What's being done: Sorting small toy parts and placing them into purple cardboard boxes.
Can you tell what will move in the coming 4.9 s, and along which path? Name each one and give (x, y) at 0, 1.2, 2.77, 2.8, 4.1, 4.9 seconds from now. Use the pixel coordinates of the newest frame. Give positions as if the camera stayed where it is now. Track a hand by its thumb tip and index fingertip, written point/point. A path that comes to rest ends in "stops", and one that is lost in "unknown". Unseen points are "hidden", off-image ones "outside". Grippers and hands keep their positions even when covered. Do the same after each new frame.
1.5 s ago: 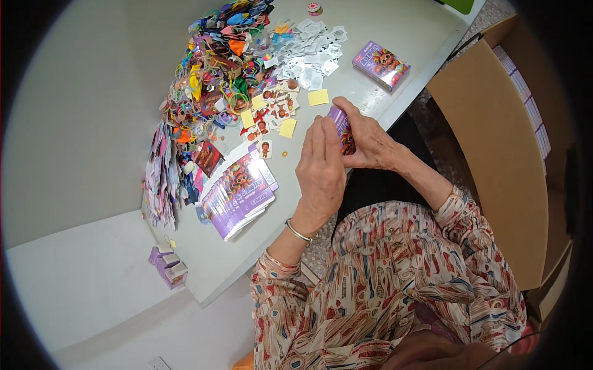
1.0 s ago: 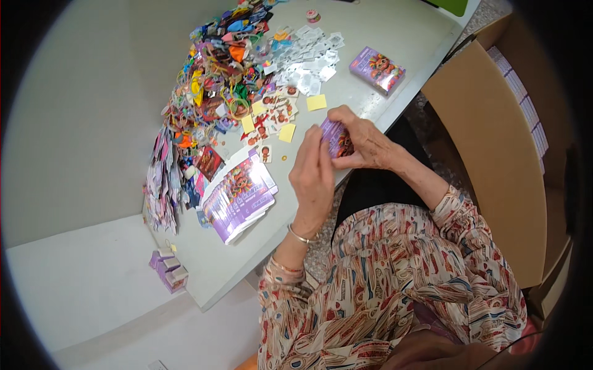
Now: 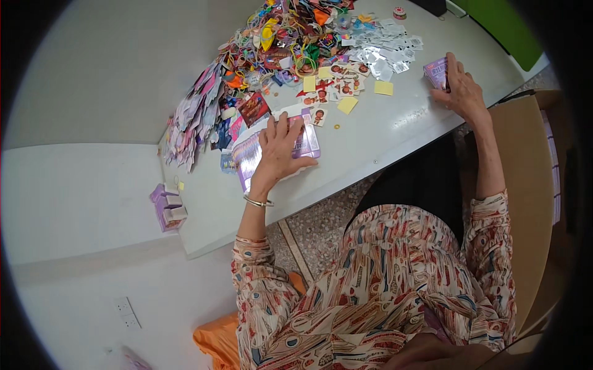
purple cardboard toy box: (439, 74) (471, 53) stops
purple cardboard toy box: (290, 141) (297, 122) (367, 122) (367, 122) (383, 133) (397, 104)
left hand: (315, 162)/(300, 118) (278, 88)/(279, 87) (356, 131)/(343, 97) (357, 131)/(344, 98) (354, 126)/(355, 115) (320, 122)/(310, 118)
right hand: (439, 89)/(449, 53) (302, 153)/(326, 100) (365, 153)/(364, 125) (366, 152)/(365, 125) (406, 148)/(396, 95) (404, 130)/(406, 83)

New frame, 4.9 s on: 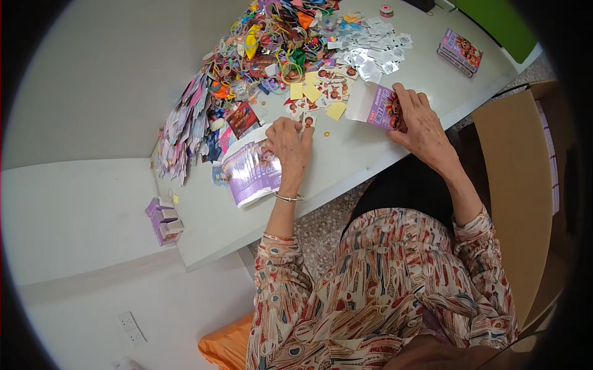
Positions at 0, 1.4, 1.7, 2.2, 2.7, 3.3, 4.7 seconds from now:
purple cardboard toy box: (387, 109) (373, 114) (375, 114) (383, 105) (392, 107) (387, 111) (364, 124)
dark red foil packet: (242, 119) (302, 95) (340, 103) (340, 94) (358, 112) (353, 124) (345, 126)
left hand: (310, 129)/(300, 127) (277, 93)/(278, 90) (326, 101)/(327, 95) (330, 111)/(329, 99) (351, 122)/(350, 113) (357, 137)/(352, 127) (228, 172)/(212, 173)
right hand: (396, 134)/(396, 85) (374, 140)/(361, 95) (374, 142)/(358, 98) (382, 130)/(365, 101) (406, 122)/(373, 100) (397, 126)/(372, 108) (364, 148)/(360, 104)

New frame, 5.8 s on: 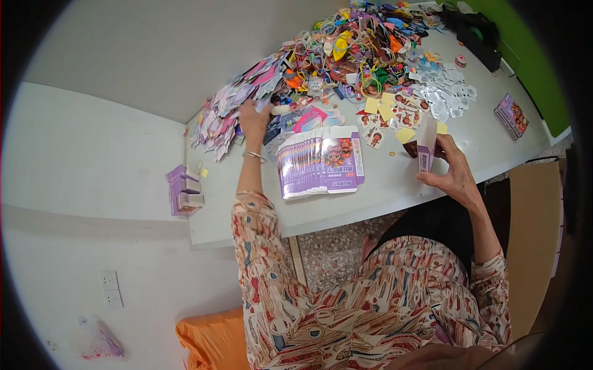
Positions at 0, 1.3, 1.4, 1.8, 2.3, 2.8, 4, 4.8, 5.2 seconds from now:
purple cardboard toy box: (426, 154) (422, 159) (422, 159) (427, 146) (426, 147) (434, 150) (487, 148) stops
dark red foil packet: (410, 148) (407, 154) (407, 153) hidden hidden hidden (477, 135) stops
pastel cartoon packet: hidden hidden (280, 98) (282, 101) (405, 136) (431, 137) hidden hidden hidden
small yellow sticker with white sachet: hidden hidden hidden hidden hidden hidden (420, 120) (447, 110) (443, 96)
left hand: (277, 110)/(262, 105) (290, 110)/(275, 111) (298, 115)/(277, 117) (271, 92)/(267, 92) (392, 121)/(390, 117) (421, 141)/(421, 138) (420, 107)/(418, 107) (446, 106)/(446, 103) (444, 96)/(444, 92)
right hand: (422, 176)/(429, 134) (420, 183)/(425, 142) (420, 184)/(427, 143) (422, 175)/(437, 133) (424, 169)/(436, 131) (435, 174)/(450, 136) (476, 166)/(489, 136) (481, 165)/(492, 141) (481, 165)/(493, 142)

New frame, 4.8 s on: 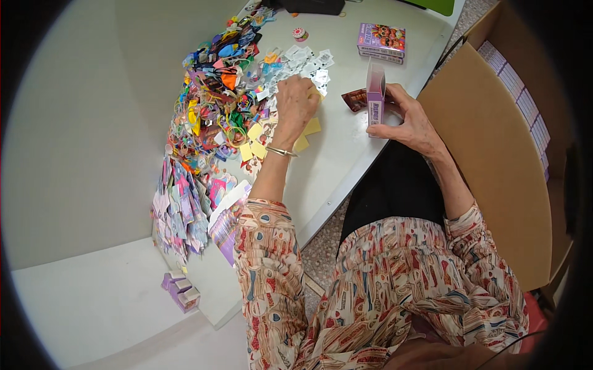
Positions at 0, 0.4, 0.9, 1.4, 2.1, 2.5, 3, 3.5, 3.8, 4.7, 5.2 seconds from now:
purple cardboard toy box: (375, 100) (375, 101) (369, 101) (349, 100) (354, 109) (341, 107) (335, 114) (351, 114) (351, 123) (336, 141) (330, 141)
dark red foil packet: (355, 99) (355, 99) (351, 99) hidden hidden hidden hidden (322, 108) (323, 120) (244, 134) (238, 137)
small yellow sticker with white sachet: (316, 95) (304, 85) (305, 80) (263, 86) hidden hidden hidden hidden hidden hidden hidden
small clear-wrapped toy part: hidden hidden hidden hidden hidden (248, 72) (307, 98) hidden hidden hidden hidden
left hand: (312, 92)/(310, 89) (304, 84)/(303, 79) (305, 81)/(304, 73) (264, 84)/(261, 75) (302, 90)/(299, 75) (252, 97)/(252, 90) (310, 110)/(309, 101) (302, 113)/(314, 110) (314, 120)/(317, 113) (234, 137)/(232, 133) (227, 142)/(225, 141)
right hand: (372, 130)/(373, 90) (373, 129)/(375, 90) (367, 129)/(371, 91) (356, 127)/(359, 83) (358, 138)/(361, 94) (349, 133)/(354, 89) (338, 140)/(340, 92) (348, 148)/(336, 95) (349, 153)/(338, 111) (335, 169)/(327, 123) (333, 169)/(326, 124)

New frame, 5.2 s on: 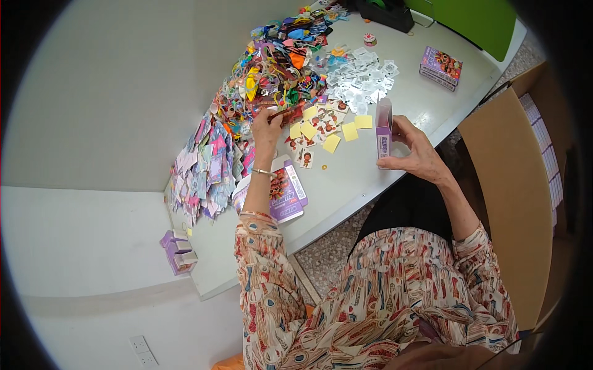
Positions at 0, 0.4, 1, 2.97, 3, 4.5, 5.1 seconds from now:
purple cardboard toy box: (384, 137) (378, 119) (380, 132) (388, 130) (388, 130) (395, 136) (395, 133)
dark red foil packet: (289, 114) (295, 90) (361, 128) hidden hidden hidden hidden
left hand: (278, 115)/(276, 114) (283, 93)/(284, 86) (355, 125)/(356, 121) (385, 129)/(383, 118) (385, 130)/(383, 118) (381, 145)/(384, 122) (382, 138)/(375, 118)
right hand: (381, 161)/(383, 122) (384, 142)/(390, 105) (386, 153)/(389, 116) (385, 152)/(398, 108) (384, 153)/(398, 107) (398, 137)/(393, 111) (388, 160)/(402, 113)

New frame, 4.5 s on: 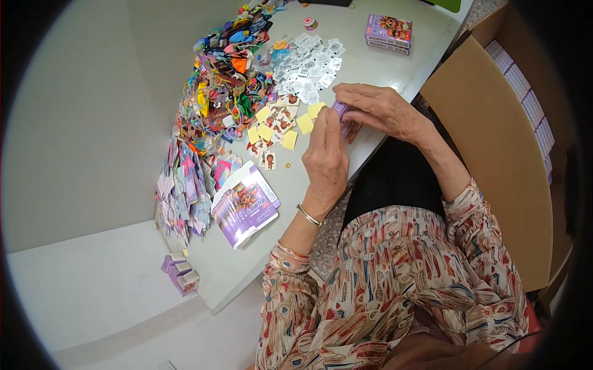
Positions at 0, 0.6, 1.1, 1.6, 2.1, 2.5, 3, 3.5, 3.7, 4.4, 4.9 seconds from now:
purple cardboard toy box: (346, 121) (346, 117) (381, 53) (382, 65) stops
purple cardboard toy box: (250, 199) (250, 199) (250, 199) (250, 199) (248, 197) (273, 169) (306, 148) (324, 159) (323, 162) (329, 161) (336, 163)
left hand: (335, 133)/(331, 109) (335, 125)/(322, 106) (344, 136)/(334, 120) (234, 174)/(223, 166) (265, 187)/(247, 175) (276, 145)/(269, 148) (300, 155)/(282, 135) (318, 165)/(315, 140) (325, 172)/(309, 129) (314, 155)/(314, 141) (317, 161)/(317, 145)
right hand: (351, 120)/(339, 95) (348, 145)/(352, 93) (393, 74)/(385, 38) (356, 128)/(346, 105) (332, 163)/(324, 139) (288, 194)/(295, 133) (315, 165)/(322, 127) (336, 180)/(325, 150) (340, 182)/(331, 153) (342, 183)/(335, 154) (346, 184)/(337, 155)

